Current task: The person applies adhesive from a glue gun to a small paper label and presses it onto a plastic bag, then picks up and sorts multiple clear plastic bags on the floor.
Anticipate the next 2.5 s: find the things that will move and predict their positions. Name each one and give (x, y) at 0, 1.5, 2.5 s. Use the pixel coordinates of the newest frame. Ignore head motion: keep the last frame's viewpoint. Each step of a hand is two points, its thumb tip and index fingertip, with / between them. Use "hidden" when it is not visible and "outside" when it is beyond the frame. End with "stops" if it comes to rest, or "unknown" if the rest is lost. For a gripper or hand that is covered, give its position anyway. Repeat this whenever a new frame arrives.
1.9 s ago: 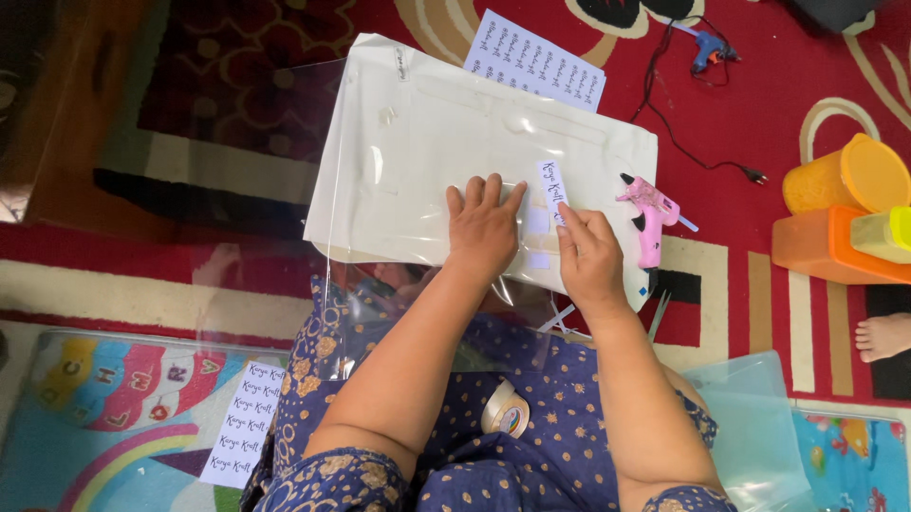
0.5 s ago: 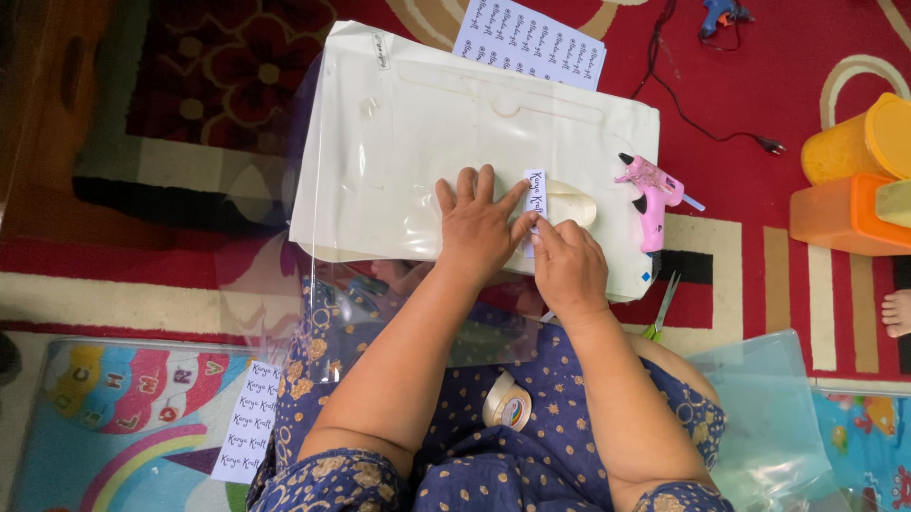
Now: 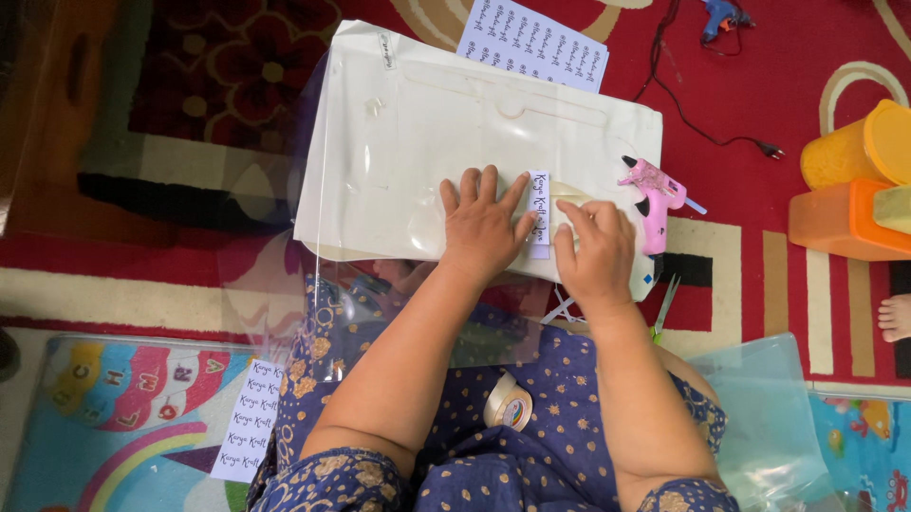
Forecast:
left hand: (534, 220)/(524, 188) (530, 236)/(518, 183) (511, 230)/(509, 182)
right hand: (565, 233)/(559, 215) (541, 232)/(533, 202) (570, 235)/(604, 211)

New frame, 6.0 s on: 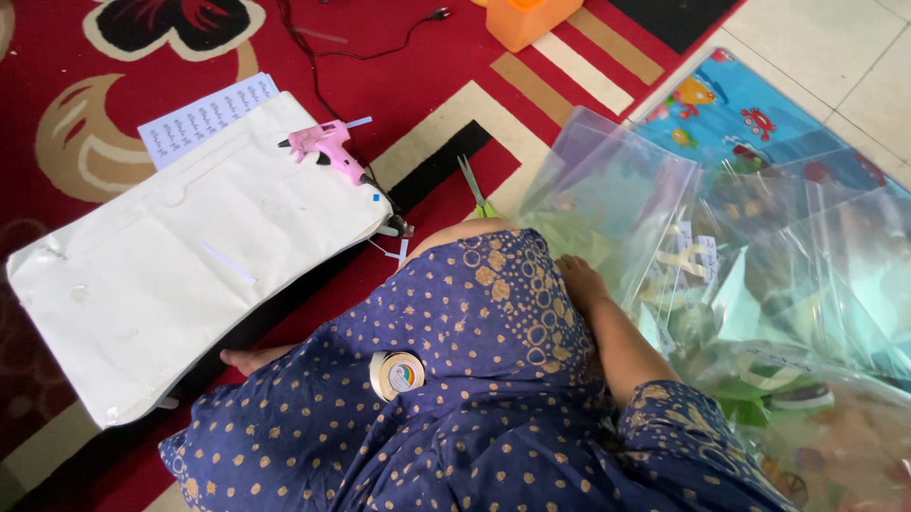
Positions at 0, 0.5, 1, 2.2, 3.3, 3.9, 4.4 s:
clear plastic sheet: (612, 199) (615, 200) (671, 147) (73, 491) (155, 478) (200, 372) (197, 358)
right hand: (547, 285)/(546, 260) (582, 234)/(589, 211) (724, 106)/(751, 73) (179, 502)/(130, 466) (322, 334)/(322, 307) (292, 263)/(299, 241) (274, 248)/(288, 226)

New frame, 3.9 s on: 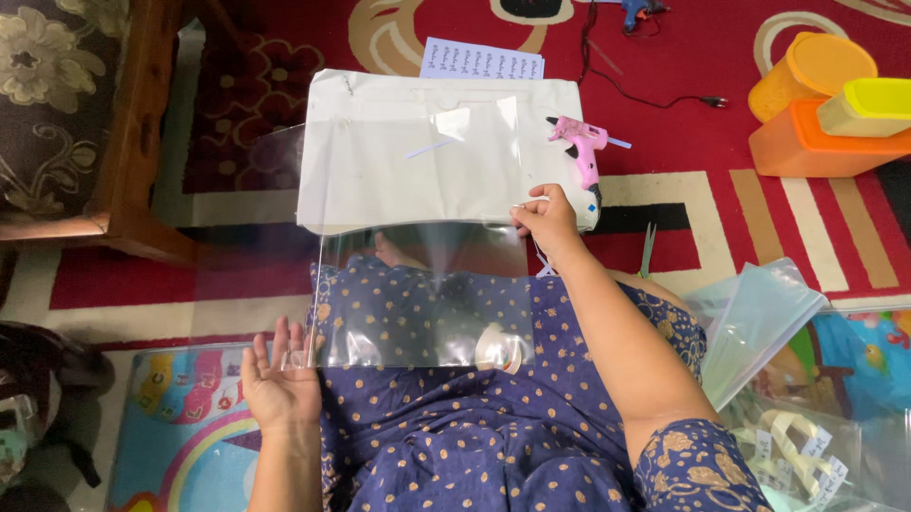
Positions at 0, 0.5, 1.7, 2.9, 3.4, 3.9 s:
left hand: (251, 357)/(261, 346) (291, 343)/(262, 346) (459, 277)/(440, 237) stops
right hand: (514, 214)/(530, 202) (511, 194)/(532, 185) (510, 204)/(513, 190) unknown

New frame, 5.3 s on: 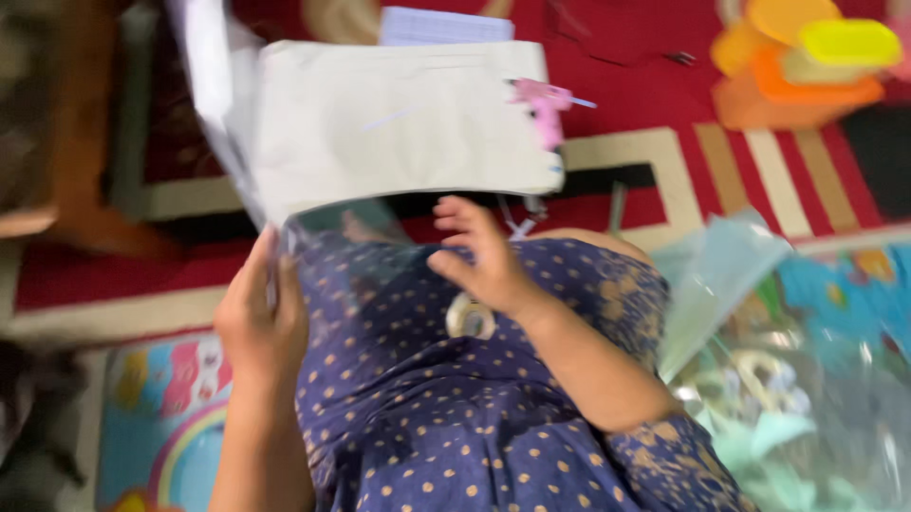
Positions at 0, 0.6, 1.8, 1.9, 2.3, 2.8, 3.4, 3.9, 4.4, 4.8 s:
clear plastic sheet: (270, 185) (536, 189) (732, 341) (769, 362) (635, 309) (606, 289) (620, 284) (619, 314) (618, 298) (570, 266)
stack of clear plastic bags: (712, 284) (712, 284) (797, 307) (850, 324) (899, 382) (840, 342) (853, 338) (902, 341) (895, 331) (739, 278)
left hand: (284, 266)/(272, 234) (623, 312)/(649, 303) (652, 362)/(662, 375) (659, 350)/(672, 366) (532, 283)/(532, 242) (548, 403)/(591, 367) (572, 370)/(569, 378) (565, 370)/(560, 377) (525, 289)/(527, 296) (470, 317)/(480, 322)
right hand: (433, 266)/(450, 207) (718, 342)/(700, 249) (804, 366)/(853, 354) (846, 382)/(895, 368) (908, 431)/outside (857, 417)/(897, 376) (884, 427)/outside outside outside (747, 356)/(780, 298)

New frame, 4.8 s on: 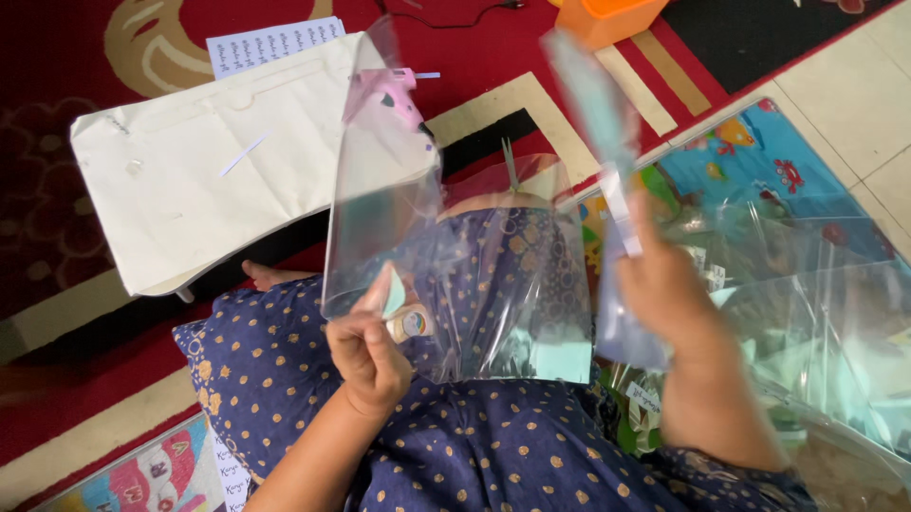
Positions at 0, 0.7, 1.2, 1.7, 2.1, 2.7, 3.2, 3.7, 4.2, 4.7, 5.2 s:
clear plastic sheet: (448, 249) (500, 253) (528, 243) (533, 241) (538, 237) (534, 252) (529, 253) (528, 261) (570, 276) (674, 128) (542, 121)
stack of clear plastic bags: (612, 199) (572, 258) (571, 249) (585, 271) (600, 275) (585, 292) (573, 283) (544, 280) (577, 282) (674, 128) (542, 121)
left hand: (368, 335)/(383, 334) (529, 369)/(520, 365) (605, 357)/(598, 335) (484, 252)/(493, 223) (475, 267)/(467, 246) (492, 297)/(510, 301) (474, 277)/(468, 280) (491, 276)/(473, 270) (517, 268)/(499, 255) (468, 255)/(468, 235) (419, 340)/(399, 304)
right hand: (637, 267)/(647, 205) (584, 211)/(613, 182) (567, 259)/(575, 248) (637, 241)/(654, 216) (674, 242)/(677, 211) (659, 262)/(660, 222) (635, 233)/(632, 192) (637, 203)/(604, 201) (646, 234)/(645, 214) (728, 69)/(759, 28) (588, 137)/(590, 136)

